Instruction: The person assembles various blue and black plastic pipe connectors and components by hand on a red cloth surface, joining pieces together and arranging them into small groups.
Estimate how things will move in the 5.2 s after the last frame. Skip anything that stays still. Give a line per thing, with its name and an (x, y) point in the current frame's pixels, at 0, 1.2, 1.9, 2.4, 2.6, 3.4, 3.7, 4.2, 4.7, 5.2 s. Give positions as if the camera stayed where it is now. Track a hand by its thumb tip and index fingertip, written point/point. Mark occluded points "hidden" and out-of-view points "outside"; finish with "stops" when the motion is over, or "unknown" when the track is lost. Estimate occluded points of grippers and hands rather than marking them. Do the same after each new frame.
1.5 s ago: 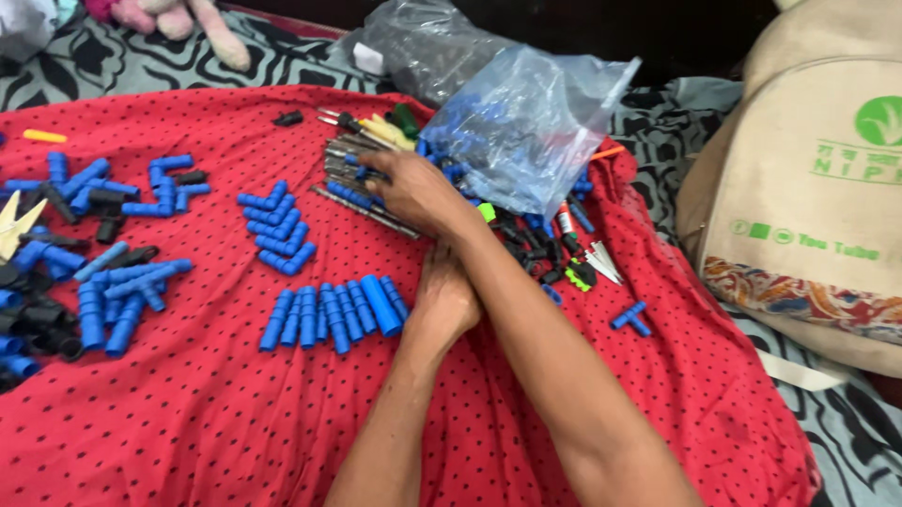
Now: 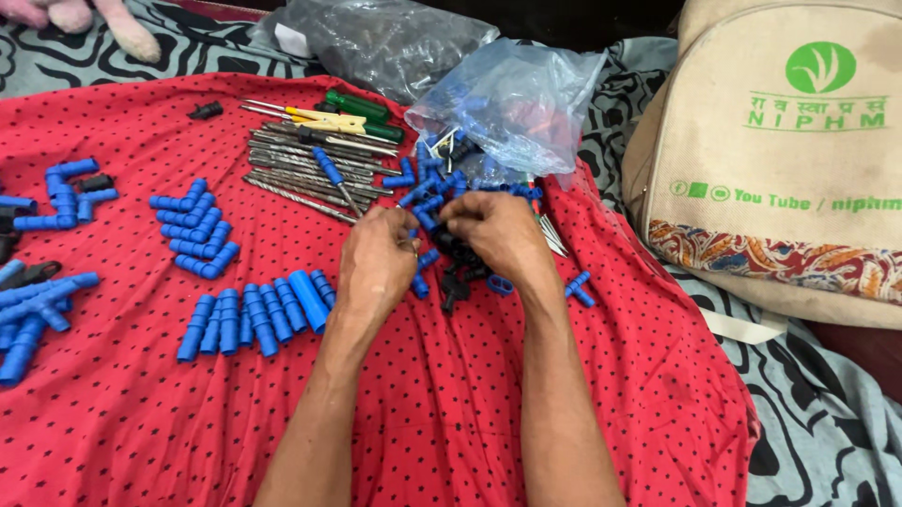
blue elbow connector: hidden (419, 212) (336, 206) (173, 166) (176, 170) (189, 183) stops
blue elbow connector: hidden hidden hidden hidden hidden hidden hidden hidden (461, 202) (425, 217)
left hand: (412, 239)/(414, 224) (431, 230)/(432, 213) (324, 210)/(332, 190) (151, 168)/(131, 144) (155, 172)/(130, 151) (153, 176)/(141, 171) (166, 172)/(149, 161) (395, 204)/(391, 189) (441, 226)/(440, 212) (428, 210)/(419, 184)
right hand: (454, 219)/(449, 210) (439, 205)/(440, 207) (360, 199)/(347, 179) (185, 137)/(182, 131) (190, 146)/(190, 139) (224, 145)/(221, 149) (420, 144)/(408, 144) (484, 182)/(481, 177) (469, 217)/(469, 195) (435, 240)/(425, 216)

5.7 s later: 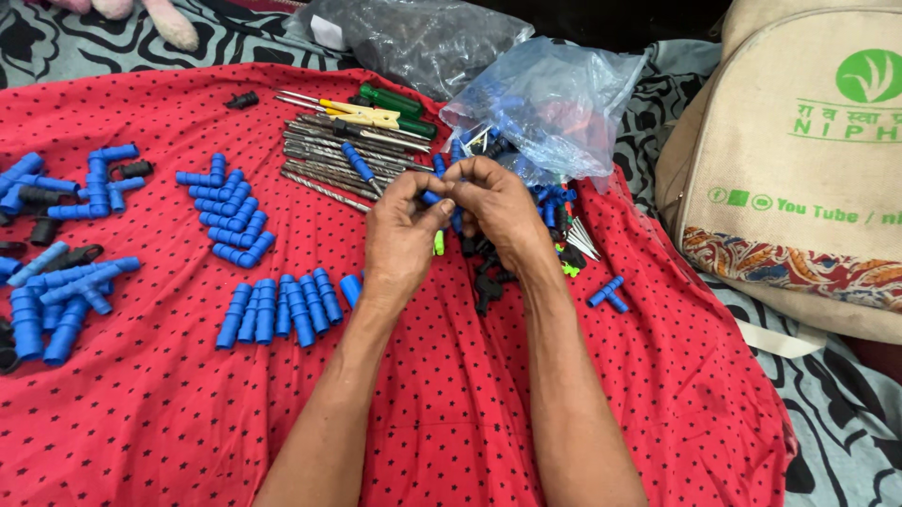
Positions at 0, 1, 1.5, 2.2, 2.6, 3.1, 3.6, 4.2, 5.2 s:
blue elbow connector: (444, 206) (273, 161) (195, 158) (210, 163) stops
left hand: (451, 203)/(443, 189) (249, 153)/(241, 147) (164, 147)/(148, 141) (180, 156)/(169, 156) (174, 151)/(156, 139) (234, 147)/(237, 137) (444, 223)/(439, 211) (440, 218)/(433, 179) (455, 189)/(454, 166)
right hand: (447, 184)/(445, 185) (281, 145)/(286, 126) (197, 135)/(199, 122) (238, 129)/(242, 114) (492, 158)/(483, 154) (523, 176)/(518, 169) (542, 184)/(539, 190) (512, 182)/(503, 170) (464, 166)/(461, 167)

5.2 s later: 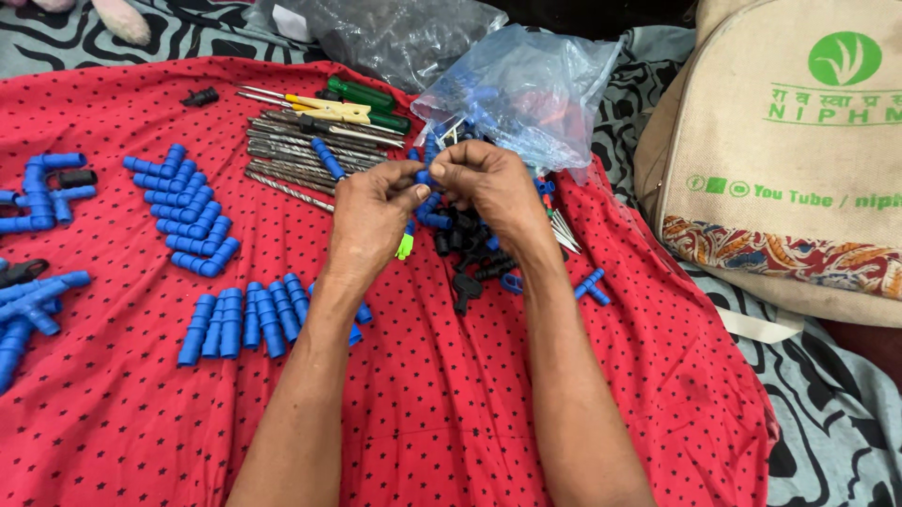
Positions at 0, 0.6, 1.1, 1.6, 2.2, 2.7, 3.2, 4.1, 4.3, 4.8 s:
blue elbow connector: (426, 179) (421, 163) (406, 174) (301, 227) (198, 293) (212, 287) stops
blue elbow connector: hidden hidden hidden hidden hidden (423, 226) (432, 217) (422, 179) (404, 189) (355, 189)
left hand: (427, 191)/(425, 167) (418, 172)/(421, 180) (389, 162)/(391, 147) (279, 234)/(277, 218) (164, 278)/(152, 270) (360, 222)/(350, 214) (406, 218)/(405, 187) (410, 181)/(417, 165) (395, 188)/(401, 167) (369, 203)/(371, 161)
right hand: (435, 167)/(432, 168) (436, 170)/(423, 152) (423, 181)/(407, 162) (328, 215)/(315, 192) (212, 277)/(198, 265) (435, 186)/(425, 174) (433, 235)/(429, 202) (447, 179)/(432, 168) (429, 188)/(420, 176) (390, 201)/(386, 187)

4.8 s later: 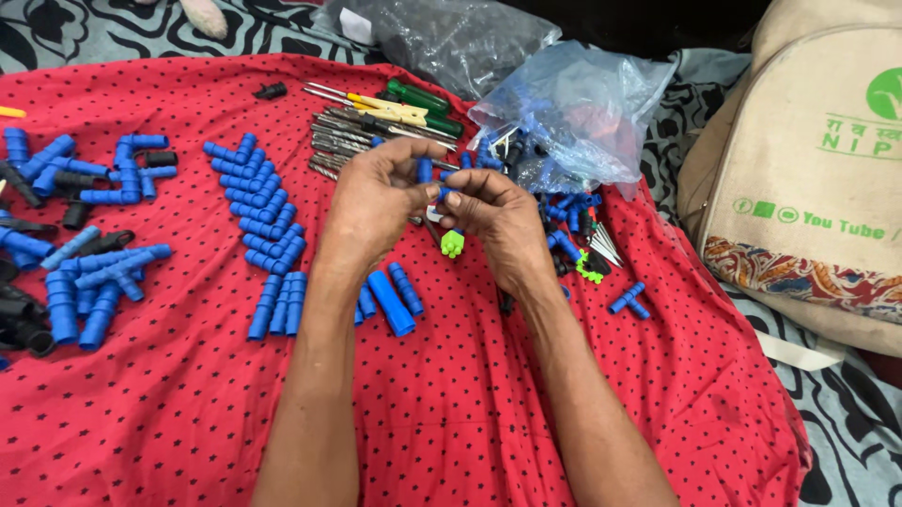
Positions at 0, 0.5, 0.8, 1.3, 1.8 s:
blue elbow connector: (430, 179) (272, 122) (212, 115) (210, 129) (214, 127)
left hand: (437, 194)/(443, 156) (175, 128)/(163, 106) (155, 107)/(167, 101) (152, 109)/(206, 129) (264, 92)/(256, 89)
right hand: (454, 194)/(450, 182) (304, 117)/(298, 106) (243, 106)/(233, 95) (273, 141)/(239, 111) (553, 189)/(543, 182)

